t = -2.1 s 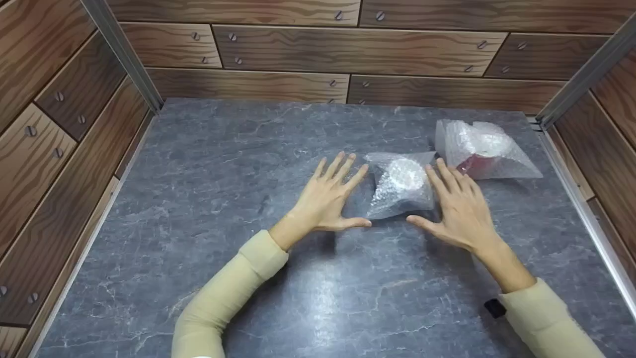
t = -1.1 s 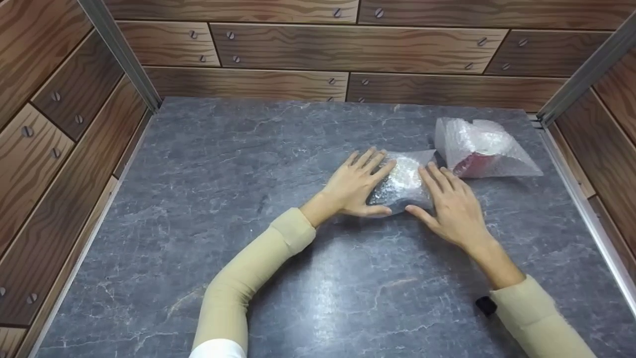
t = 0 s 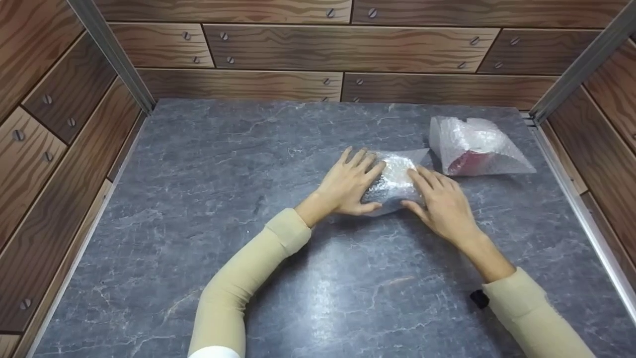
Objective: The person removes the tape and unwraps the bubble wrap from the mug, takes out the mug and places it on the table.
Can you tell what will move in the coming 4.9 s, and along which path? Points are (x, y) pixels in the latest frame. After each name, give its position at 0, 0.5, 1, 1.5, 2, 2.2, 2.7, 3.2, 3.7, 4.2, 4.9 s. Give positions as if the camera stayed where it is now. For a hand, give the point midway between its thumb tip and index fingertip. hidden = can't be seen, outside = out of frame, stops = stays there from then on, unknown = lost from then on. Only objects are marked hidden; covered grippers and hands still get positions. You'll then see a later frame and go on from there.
dark mug with white interior: (395, 180) (385, 179) (372, 181) (362, 183) (354, 187) (352, 189) (346, 193) stops
clear bubble wrap sheet: (394, 182) (384, 182) (371, 183) (360, 185) (353, 189) (351, 191) (344, 195) stops
left hand: (390, 188) (380, 189) (368, 191) (358, 194) (351, 199) (349, 201) (342, 205) (339, 207) (347, 210) (347, 210) (342, 207)
right hand: (413, 191) (401, 191) (390, 192) (379, 193) (373, 196) (371, 197) (364, 201) (361, 204) (370, 199) (370, 201) (368, 206)

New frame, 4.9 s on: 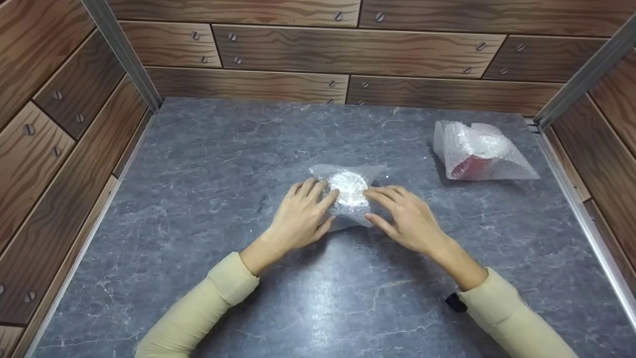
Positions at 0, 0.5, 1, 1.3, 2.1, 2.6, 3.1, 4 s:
right hand: (372, 208) (371, 212) (373, 211) (374, 207) (372, 198) (368, 197) (363, 197) (359, 203)

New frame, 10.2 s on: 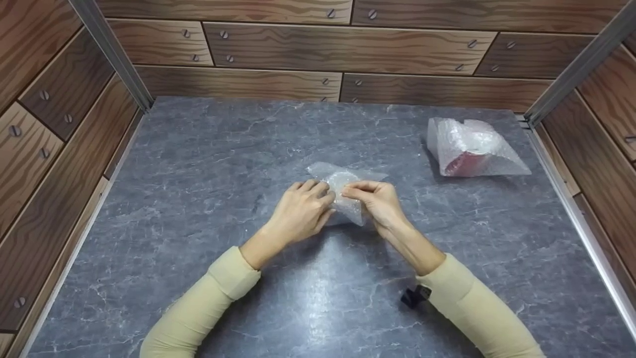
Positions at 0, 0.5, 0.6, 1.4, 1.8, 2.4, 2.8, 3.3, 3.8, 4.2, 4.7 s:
right hand: (353, 193) (353, 193) (353, 193) (353, 192) (353, 187) (357, 179) (363, 171) (373, 160) (384, 158) (387, 158) (384, 164)

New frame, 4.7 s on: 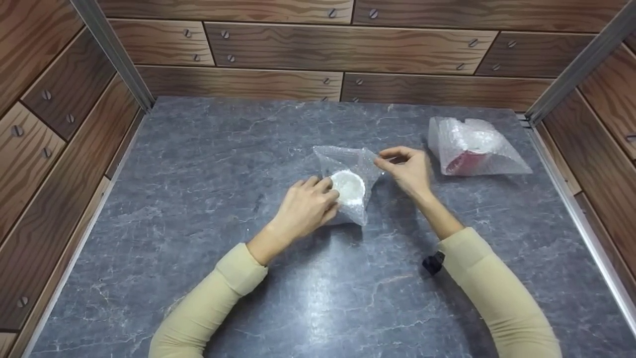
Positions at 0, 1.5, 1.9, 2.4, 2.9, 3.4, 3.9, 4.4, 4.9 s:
right hand: (385, 163) (380, 153) (379, 155) (387, 154) (383, 161) (376, 179) (371, 189) stops

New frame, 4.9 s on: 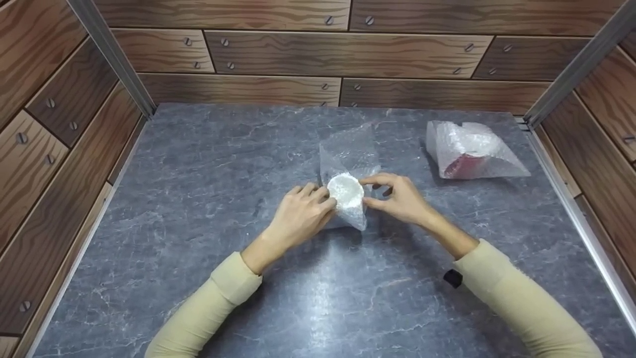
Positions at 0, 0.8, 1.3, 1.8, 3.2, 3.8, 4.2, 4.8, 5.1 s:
clear bubble wrap sheet: (347, 179) (347, 182) (346, 185) (345, 189) (337, 192) stops
left hand: (342, 211) (338, 230) (337, 244) (338, 255) (331, 244) (329, 211) (335, 204) (339, 203) (340, 203)

